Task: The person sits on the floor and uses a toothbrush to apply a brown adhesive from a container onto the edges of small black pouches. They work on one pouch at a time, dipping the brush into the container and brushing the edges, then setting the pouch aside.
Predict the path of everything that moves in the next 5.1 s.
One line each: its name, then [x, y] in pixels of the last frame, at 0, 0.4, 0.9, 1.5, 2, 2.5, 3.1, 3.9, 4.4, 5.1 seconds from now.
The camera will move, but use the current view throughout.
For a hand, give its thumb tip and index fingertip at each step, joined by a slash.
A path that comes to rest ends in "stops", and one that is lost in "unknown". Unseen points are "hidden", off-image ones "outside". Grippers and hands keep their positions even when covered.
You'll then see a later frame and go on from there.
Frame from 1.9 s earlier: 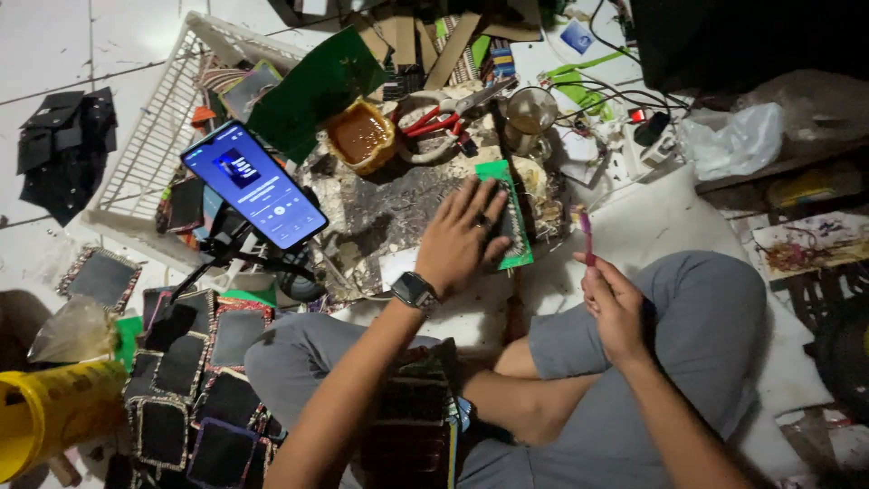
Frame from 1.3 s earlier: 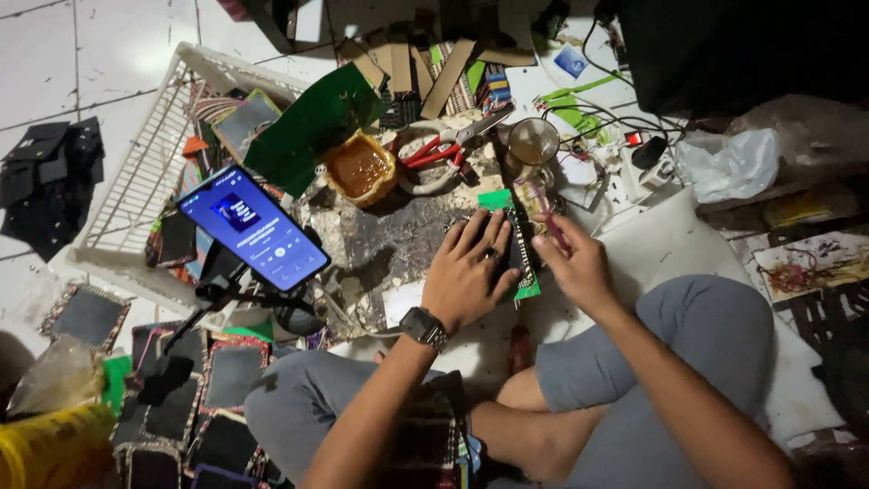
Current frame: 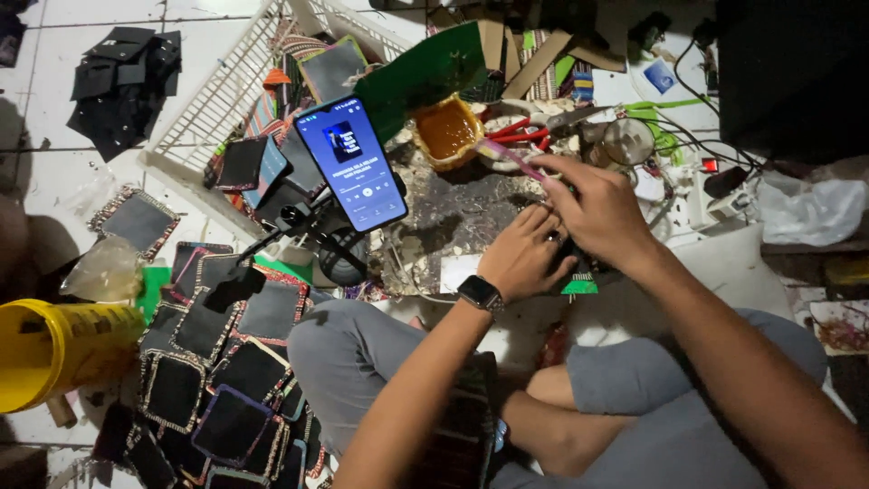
pink toothbrush: [527, 168] [465, 127] [516, 148] [703, 173] [633, 237] [630, 262] [629, 295] [638, 266] [679, 266] [658, 284]
left hand: [573, 256]/[559, 241] [570, 259]/[549, 251] [574, 250]/[568, 220] [574, 253]/[575, 215] [574, 256]/[574, 217] [572, 255]/[573, 217] [573, 254]/[574, 216] [578, 253]/[581, 217] [577, 252]/[581, 218] [555, 246]/[568, 217]
right hand: [548, 182]/[531, 161] [490, 142]/[486, 136] [551, 162]/[544, 154] [725, 190]/[715, 176] [653, 243]/[642, 231] [653, 268]/[641, 258] [654, 305]/[640, 293] [657, 284]/[648, 270] [695, 293]/[679, 276] [676, 323]/[649, 299]

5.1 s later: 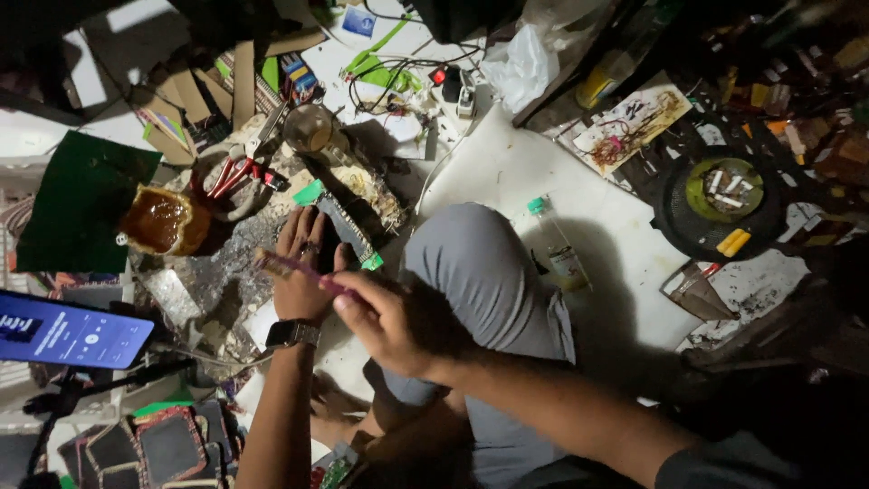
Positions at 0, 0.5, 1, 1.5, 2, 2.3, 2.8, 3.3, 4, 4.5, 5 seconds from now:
pink toothbrush: [312, 274] [288, 323] [390, 207] [373, 220] [375, 180] [347, 180] [361, 190] [361, 184] [394, 259] [385, 289] [440, 233]
black pouch with patterned trim: [337, 234] [335, 232] [331, 233] [333, 233] [333, 232] [329, 234] [326, 237] [325, 236] [322, 235] [324, 235] [341, 253]
left hand: [334, 241]/[320, 214] [339, 240]/[322, 209] [334, 240]/[320, 209] [335, 236]/[316, 208] [338, 239]/[316, 212] [337, 240]/[312, 212] [333, 241]/[314, 211] [332, 242]/[312, 215] [330, 241]/[312, 214] [327, 239]/[293, 207] [310, 261]/[297, 249]
right hand: [338, 300]/[328, 284] [323, 347]/[309, 334] [405, 223]/[399, 212] [382, 228]/[375, 222] [394, 191]/[374, 177] [375, 185]/[353, 176] [386, 186]/[365, 182] [388, 185]/[368, 181] [422, 259]/[400, 255] [406, 299]/[391, 287] [456, 256]/[452, 235]

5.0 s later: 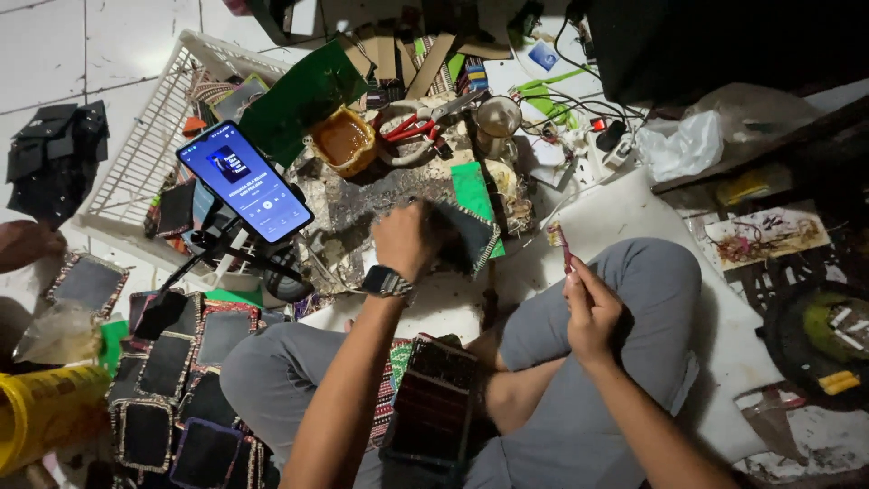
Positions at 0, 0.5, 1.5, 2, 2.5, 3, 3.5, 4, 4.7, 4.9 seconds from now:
pink toothbrush: [565, 253] [560, 253] [523, 198] [353, 130] [363, 105] [410, 120] [522, 181] [521, 196] [526, 208] [523, 211]
black pouch with patterned trim: [459, 235] [442, 209] [459, 210] [463, 220] [456, 215] stops
left hand: [432, 231]/[424, 215] [444, 211]/[409, 234] [476, 227]/[479, 206] [471, 241]/[465, 226] [465, 228]/[470, 212] [465, 224]/[470, 211] [471, 232]/[471, 207] [470, 224]/[471, 201] stops
right hand: [573, 278]/[574, 260] [565, 276]/[564, 260] [535, 218]/[531, 201] [381, 140]/[373, 128] [393, 111]/[376, 105] [441, 129]/[422, 119] [545, 189]/[537, 181] [544, 202]/[536, 193] [546, 212]/[537, 205] [542, 217]/[532, 208]

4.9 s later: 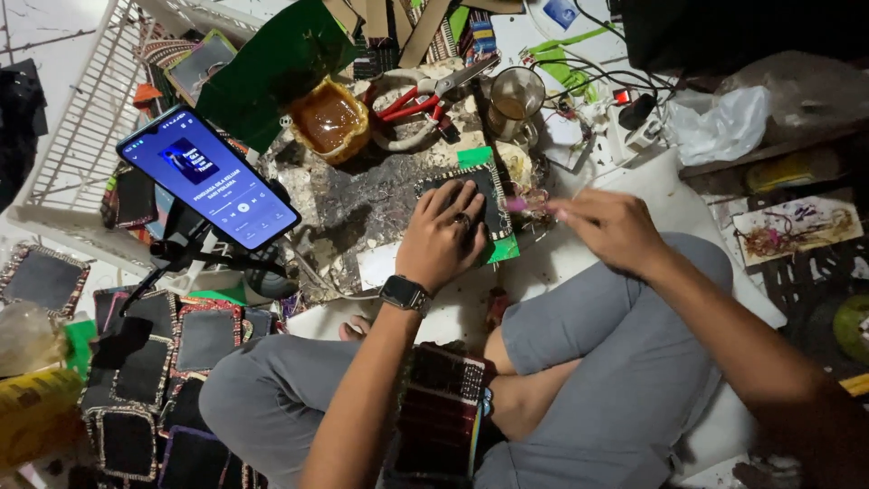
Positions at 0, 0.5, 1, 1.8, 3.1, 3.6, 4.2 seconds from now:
pink toothbrush: [540, 206] [540, 242] [547, 212] [546, 217] [542, 217] [567, 192] [538, 178]
right hand: [562, 214]/[550, 203] [561, 251]/[547, 239] [565, 227]/[555, 212] [583, 219]/[568, 219] [572, 225]/[559, 218] [546, 217]/[551, 212] [505, 210]/[526, 202]

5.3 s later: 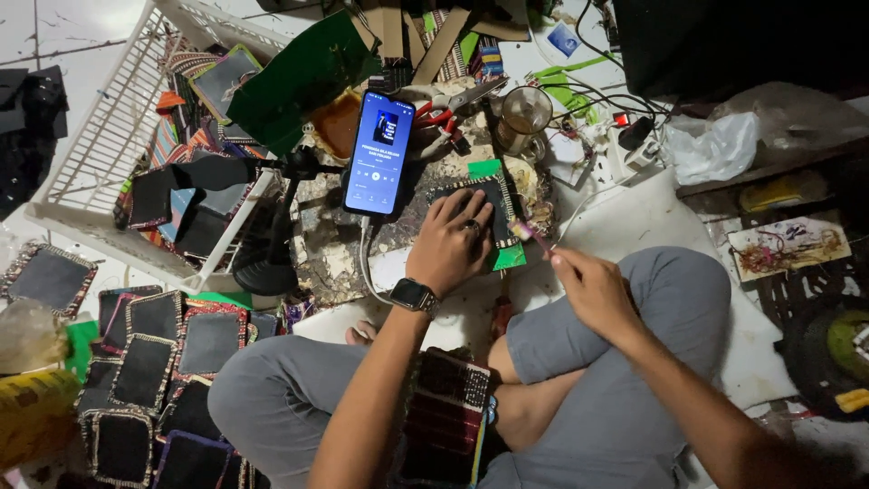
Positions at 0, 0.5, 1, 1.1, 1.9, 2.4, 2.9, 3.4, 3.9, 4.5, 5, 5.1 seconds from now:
pink toothbrush: [542, 242] [541, 233] [543, 241] [541, 242] [579, 246] [633, 220] [622, 221] [619, 226] stops
smartphone on black stand: [379, 153] [379, 153] [379, 153] [379, 153] [379, 153] [377, 150] [280, 151] [233, 197] [212, 193] [219, 179] [212, 195] [196, 194]
left hand: [486, 234]/[491, 206] [488, 227]/[492, 203] [494, 226]/[493, 201] [493, 225]/[494, 201] [470, 222]/[470, 208] [304, 185]/[297, 182] [240, 232]/[229, 262] [216, 264]/[204, 280] [213, 270]/[214, 261] [187, 244]/[207, 272] [193, 247]/[201, 259] [182, 247]/[184, 269]
right hand: [554, 259]/[547, 255] [554, 247]/[549, 242] [553, 258]/[547, 251] [552, 266]/[546, 255] [580, 279]/[568, 253] [612, 251]/[609, 226] [604, 257]/[603, 229] [599, 262]/[602, 233] [591, 262]/[594, 233] stops

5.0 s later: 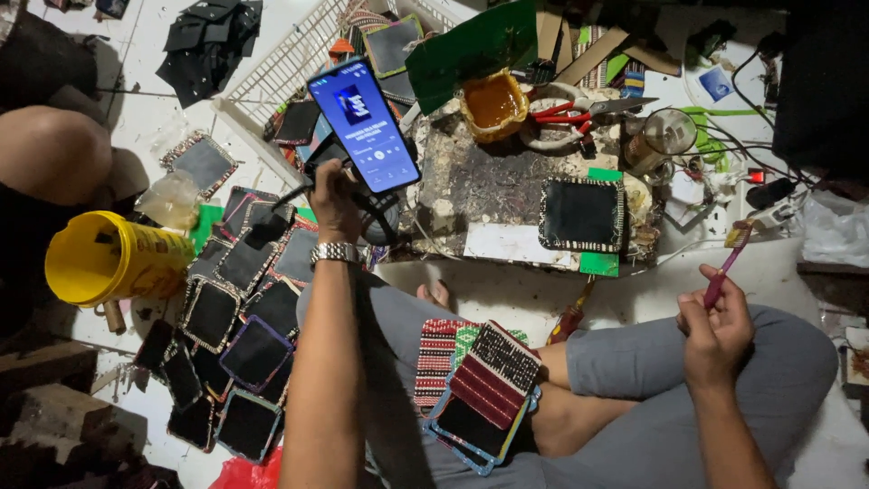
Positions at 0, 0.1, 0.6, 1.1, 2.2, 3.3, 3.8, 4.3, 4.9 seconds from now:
pink toothbrush: [726, 265] [728, 267] [729, 268] [730, 268] [732, 274] [730, 273] [729, 271] [731, 272] [676, 270]
smartphone on black stand: [364, 126] [353, 122] [363, 122] [386, 128] [380, 127] [391, 132] stops
left hand: [338, 162]/[339, 175] [330, 159]/[324, 179] [336, 155]/[341, 180] [345, 156]/[345, 180] [344, 164]/[343, 160] [348, 155]/[355, 164] [350, 156]/[348, 148] [349, 196]/[322, 191] [557, 301]/[529, 317]
right hand: [687, 297]/[703, 270] [689, 297]/[704, 270] [689, 298]/[705, 272] [691, 299]/[707, 271] [691, 303]/[705, 275] [690, 303]/[704, 276] [687, 302]/[704, 276] [688, 303]/[706, 275] [628, 263]/[663, 265]

